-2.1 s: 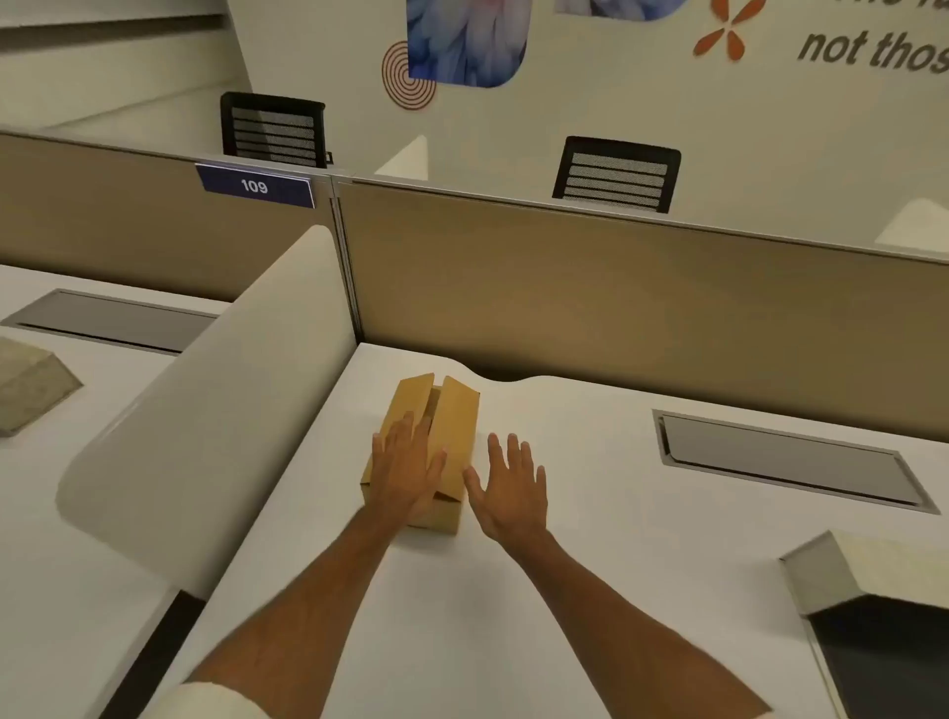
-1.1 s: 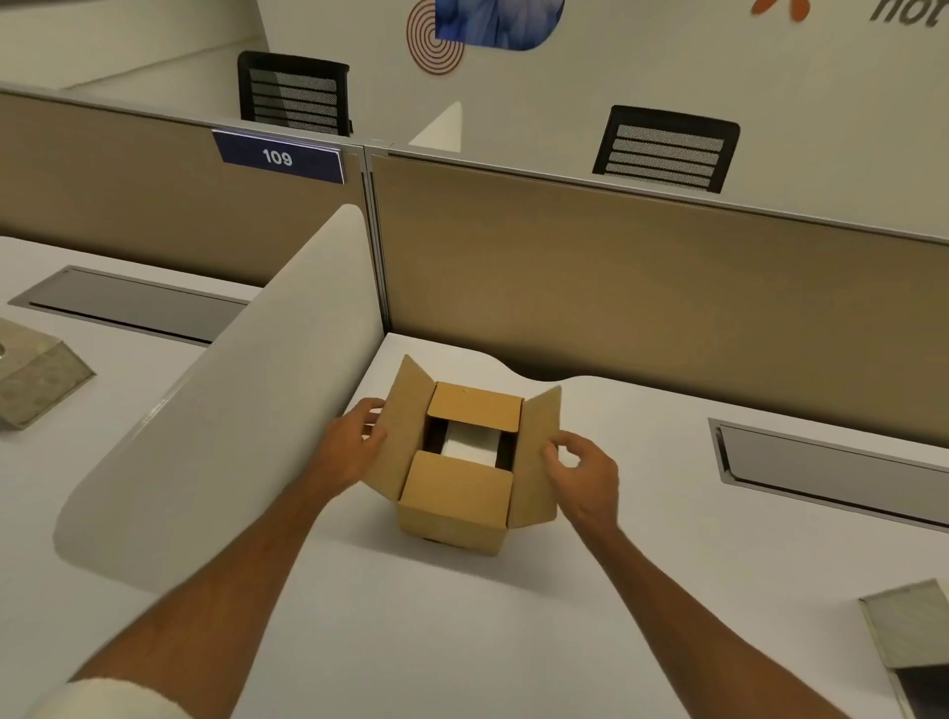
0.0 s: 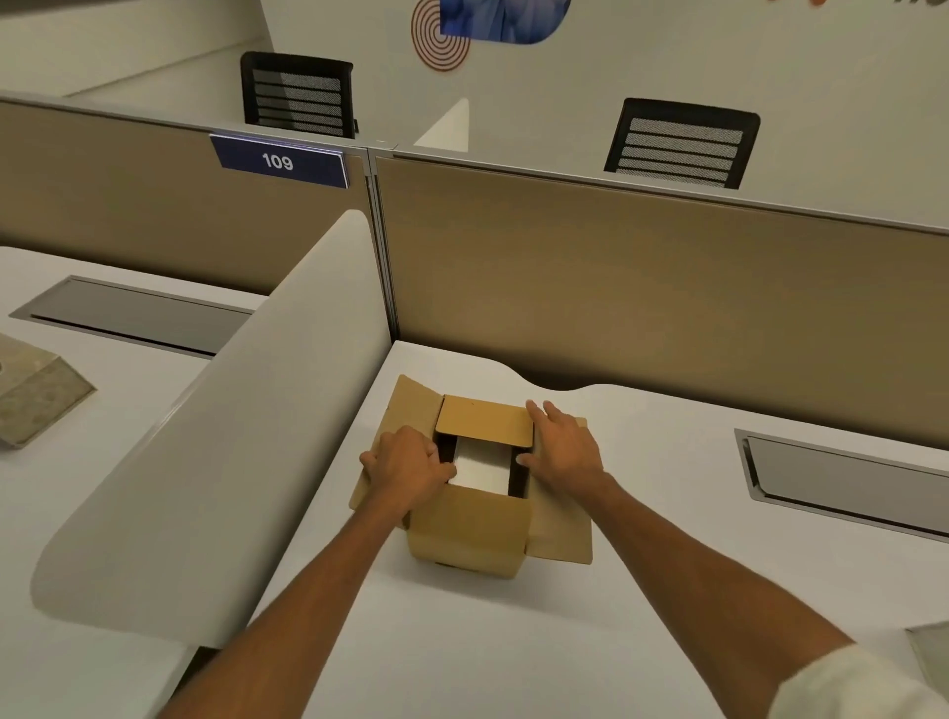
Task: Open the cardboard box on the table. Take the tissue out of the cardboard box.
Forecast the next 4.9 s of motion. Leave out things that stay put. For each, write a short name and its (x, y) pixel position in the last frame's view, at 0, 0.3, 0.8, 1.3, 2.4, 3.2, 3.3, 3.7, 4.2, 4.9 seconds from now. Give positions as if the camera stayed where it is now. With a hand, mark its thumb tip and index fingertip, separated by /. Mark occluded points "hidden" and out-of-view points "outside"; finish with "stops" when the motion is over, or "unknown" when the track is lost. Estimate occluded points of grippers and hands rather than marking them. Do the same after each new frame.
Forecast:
brown cardboard box: (477, 486) (479, 485) (478, 503) (477, 497) (477, 499) (481, 498) (481, 497) (481, 496) (474, 496) (465, 471)
stack of white tissues: (483, 465) (483, 465) (483, 465) (483, 465) (467, 480) (458, 476) (459, 476) (464, 465) (542, 453) outside
left hand: (452, 465)/(438, 476) (455, 536)/(419, 432) (452, 573)/(417, 447) (456, 571)/(419, 449) (453, 571)/(423, 450) (455, 572)/(423, 452) (456, 572)/(423, 453) (458, 570)/(424, 451) (461, 565)/(426, 462) (727, 518)/(746, 560)
right hand: (516, 455)/(534, 402) (522, 420)/(539, 400) (515, 391)/(539, 403) (483, 416)/(508, 400) (463, 475)/(488, 482) (443, 468)/(475, 469) (444, 467)/(480, 468) (451, 457)/(497, 455) (523, 426)/(540, 420) (870, 535)/(838, 524)

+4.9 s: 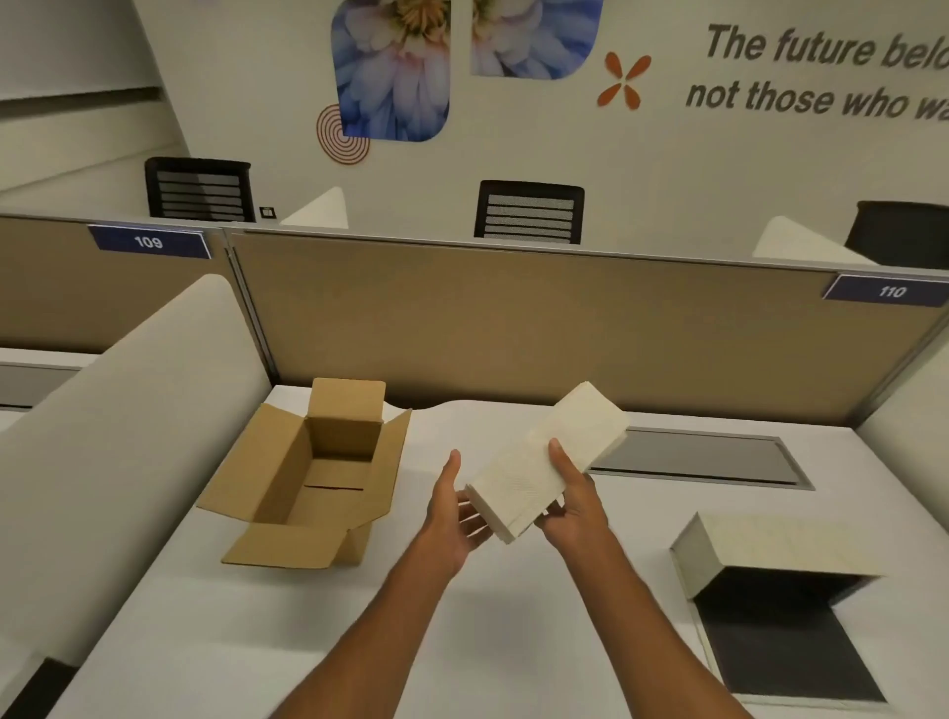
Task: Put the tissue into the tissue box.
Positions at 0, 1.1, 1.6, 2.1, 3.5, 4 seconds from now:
stack of white tissues: (546, 460) (756, 644) (820, 665) (825, 650) (812, 644) (811, 640)
left hand: (460, 452)/(488, 486) (719, 650)/(672, 628) (790, 658)/(719, 645) (784, 645)/(731, 638) (747, 627)/(709, 623) (742, 623)/(708, 621)
right hand: (545, 445)/(549, 450) (819, 621)/(812, 623) (888, 647)/(888, 660) (878, 631)/(877, 642) (865, 628)/(874, 640) (862, 628)/(875, 638)

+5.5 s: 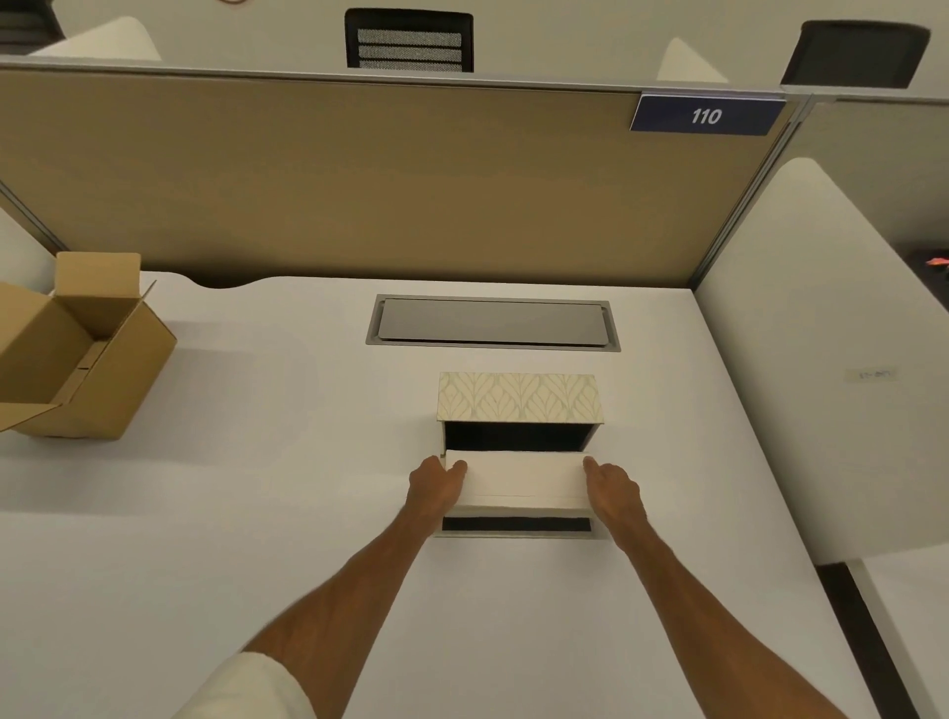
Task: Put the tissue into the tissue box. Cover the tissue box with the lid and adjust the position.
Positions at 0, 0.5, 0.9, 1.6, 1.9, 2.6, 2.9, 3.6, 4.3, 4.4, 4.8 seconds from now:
patterned tissue box with hinged lid: (519, 431) (519, 431) (519, 431) (519, 431) (519, 431) (519, 427) (520, 429) (521, 456) (521, 470) stops
left hand: (462, 463)/(434, 457) (492, 530)/(494, 436) (473, 519)/(490, 447) (512, 510)/(496, 433) (453, 407)/(453, 409) (434, 402)/(432, 418) (432, 409)/(427, 428) (437, 439)/(434, 459) (455, 449)/(450, 480) (455, 455)/(449, 484) (453, 471)/(451, 494)
right hand: (585, 459)/(602, 467) (551, 531)/(545, 441) (566, 519)/(542, 446) (541, 523)/(542, 438) (550, 444)/(563, 423) (599, 413)/(605, 408) (604, 422)/(608, 419) (604, 454)/(603, 464) (585, 464)/(588, 487) (589, 470)/(589, 480) (588, 485)/(586, 487)

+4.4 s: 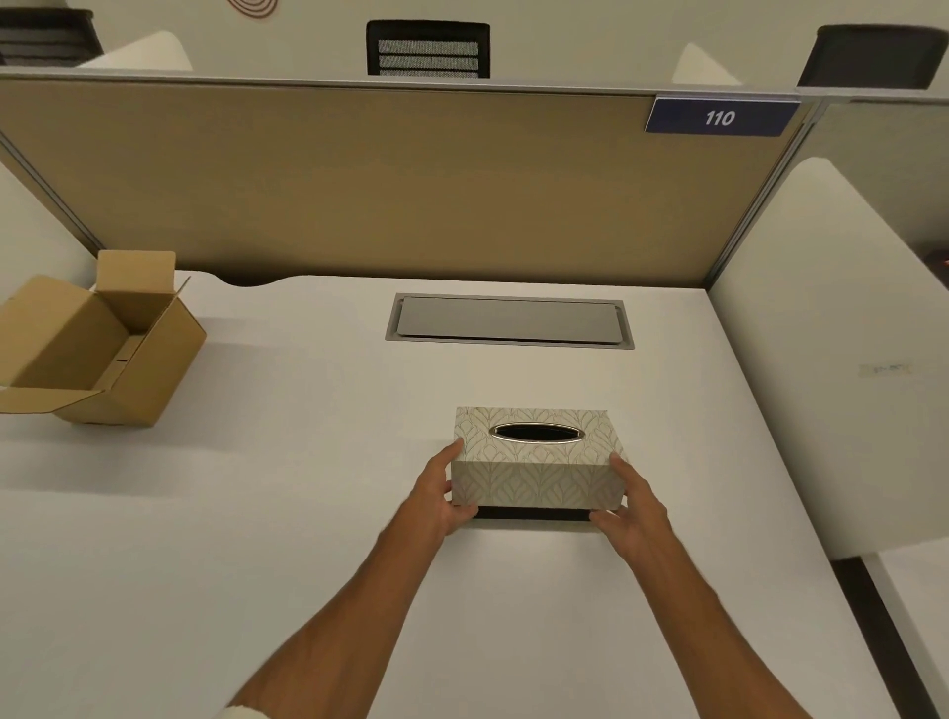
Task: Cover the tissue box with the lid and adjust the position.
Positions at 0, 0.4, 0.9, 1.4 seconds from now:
left hand: (474, 442)/(467, 471) (472, 457)/(469, 481) (468, 471)/(469, 490) (462, 482)/(460, 499)
right hand: (604, 459)/(604, 469) (603, 473)/(600, 477) (604, 486)/(607, 494) (608, 501)/(607, 517)

